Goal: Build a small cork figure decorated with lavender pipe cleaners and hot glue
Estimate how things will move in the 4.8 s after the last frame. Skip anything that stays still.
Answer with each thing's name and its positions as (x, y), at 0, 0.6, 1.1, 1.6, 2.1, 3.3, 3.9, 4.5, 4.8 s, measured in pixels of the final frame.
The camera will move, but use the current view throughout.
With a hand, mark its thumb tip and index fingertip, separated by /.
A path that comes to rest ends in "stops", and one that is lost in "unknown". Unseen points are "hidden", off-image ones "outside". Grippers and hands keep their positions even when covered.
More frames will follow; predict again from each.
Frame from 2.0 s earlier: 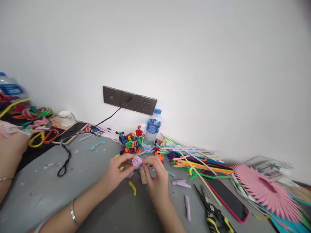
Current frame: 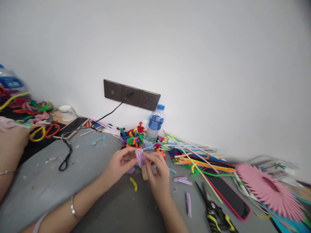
left hand: (138, 160)/(139, 153) (138, 159)/(138, 153) (139, 157)/(139, 153) (137, 154)/(138, 151) (136, 153)/(137, 150) (138, 157)/(140, 155) stops
right hand: (148, 160)/(142, 155) (148, 160)/(142, 155) (150, 160)/(143, 155) (165, 153)/(159, 154) (158, 155)/(157, 154) (140, 169)/(142, 151) (140, 168)/(141, 152) (142, 167)/(141, 152) (143, 166)/(141, 151)

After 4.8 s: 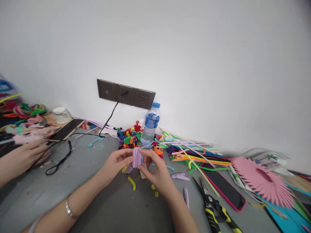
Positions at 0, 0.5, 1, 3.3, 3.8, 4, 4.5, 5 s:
lavender pipe cleaner bundle: (137, 157) (136, 157) (133, 158) (134, 151) (129, 146) (131, 148) (137, 153) (136, 155)
pink hot glue gun: (30, 135) (30, 135) (30, 135) (77, 142) (69, 135) (83, 138) (157, 179) (162, 184)
left hand: (135, 157)/(139, 153) (135, 159)/(138, 155) (133, 162)/(133, 156) (133, 154)/(131, 150) (130, 148)/(129, 145) (132, 150)/(131, 148) (137, 157)/(136, 151) (137, 162)/(137, 154)
right hand: (140, 165)/(138, 150) (140, 165)/(140, 148) (142, 161)/(141, 156) (49, 161)/(53, 149) (59, 156)/(61, 144) (68, 159)/(80, 141) (154, 197)/(144, 183) (154, 197)/(145, 189)

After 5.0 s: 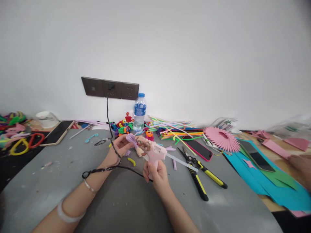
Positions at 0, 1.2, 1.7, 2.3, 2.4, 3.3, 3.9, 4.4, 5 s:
pink hot glue gun: (155, 153) (155, 153) (155, 153) (156, 153) (157, 153) (156, 156) (155, 155) (159, 150) (64, 135)
left hand: (133, 144)/(132, 139) (133, 145)/(131, 139) (131, 142)/(129, 137) (128, 140)/(126, 136) (129, 140)/(126, 135) (134, 145)/(131, 139) (130, 142)/(127, 136) (128, 140)/(126, 136) (136, 146)/(132, 141)
right hand: (149, 161)/(143, 160) (150, 159)/(144, 161) (150, 160)/(144, 162) (151, 159)/(145, 162) (151, 159)/(146, 161) (149, 163)/(143, 166) (148, 162)/(144, 167) (154, 157)/(149, 165) (66, 150)/(79, 132)

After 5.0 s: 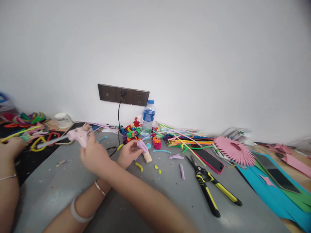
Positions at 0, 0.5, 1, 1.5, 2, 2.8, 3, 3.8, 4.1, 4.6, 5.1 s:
pink hot glue gun: (80, 135) (84, 153) stops
folded lavender pipe cleaner piece: (182, 172) (182, 172) (183, 169) (174, 156) (156, 141) (149, 144) (148, 145) hidden hidden hidden hidden
left hand: (145, 150)/(141, 146) (141, 145)/(138, 142) (145, 148)/(141, 143) (146, 149)/(144, 146) (143, 147)/(142, 145) (145, 151)/(145, 147) stops
right hand: (82, 149)/(92, 134) (86, 167)/(89, 156) (182, 170)/(183, 171) (173, 161)/(175, 162) (153, 142)/(154, 143) (148, 148)/(149, 148) stops

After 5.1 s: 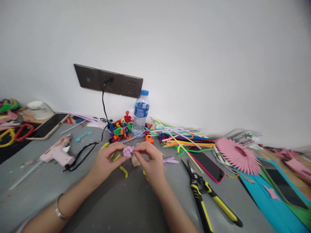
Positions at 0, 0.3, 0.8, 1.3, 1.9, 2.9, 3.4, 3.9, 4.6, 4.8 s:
lavender pipe cleaner bundle: (128, 152) (129, 152) (128, 152) (128, 149) (128, 150) (128, 151) (127, 157) (132, 162) (129, 156) (128, 156)
left hand: (128, 156)/(129, 150) (129, 157)/(129, 152) (130, 157)/(129, 152) (129, 153)/(128, 148) (129, 153)/(130, 149) (128, 154)/(128, 149) (127, 159)/(130, 152) (131, 164)/(133, 160) (126, 157)/(130, 154) (125, 157)/(130, 153)
right hand: (134, 151)/(133, 154) (134, 151)/(133, 154) (133, 152)/(132, 154) (137, 149)/(136, 148) (135, 151)/(130, 150) (138, 151)/(135, 149) (135, 153)/(134, 153) (135, 157)/(134, 159) (149, 144)/(152, 148) (151, 143)/(155, 150)

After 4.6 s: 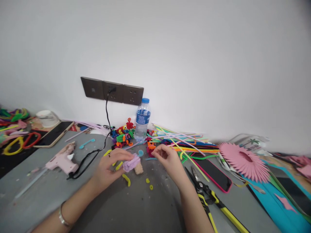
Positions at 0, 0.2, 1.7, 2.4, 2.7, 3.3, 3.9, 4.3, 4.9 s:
lavender pipe cleaner bundle: (131, 163) (130, 163) (129, 161) (130, 165) (130, 166) (131, 160) (130, 159) (130, 160) (122, 148)
left hand: (128, 165)/(133, 161) (127, 165)/(132, 160) (125, 162)/(129, 160) (125, 166)/(130, 163) (126, 166)/(130, 164) (126, 161)/(130, 159) (128, 162)/(129, 157) (128, 161)/(129, 159) (122, 150)/(128, 148)
right hand: (152, 151)/(154, 155) (153, 150)/(158, 157) (137, 160)/(134, 164) (138, 164)/(133, 167) (137, 166)/(133, 167) (139, 160)/(135, 165) (138, 159)/(135, 163) (137, 159)/(135, 162) (91, 173)/(83, 173)

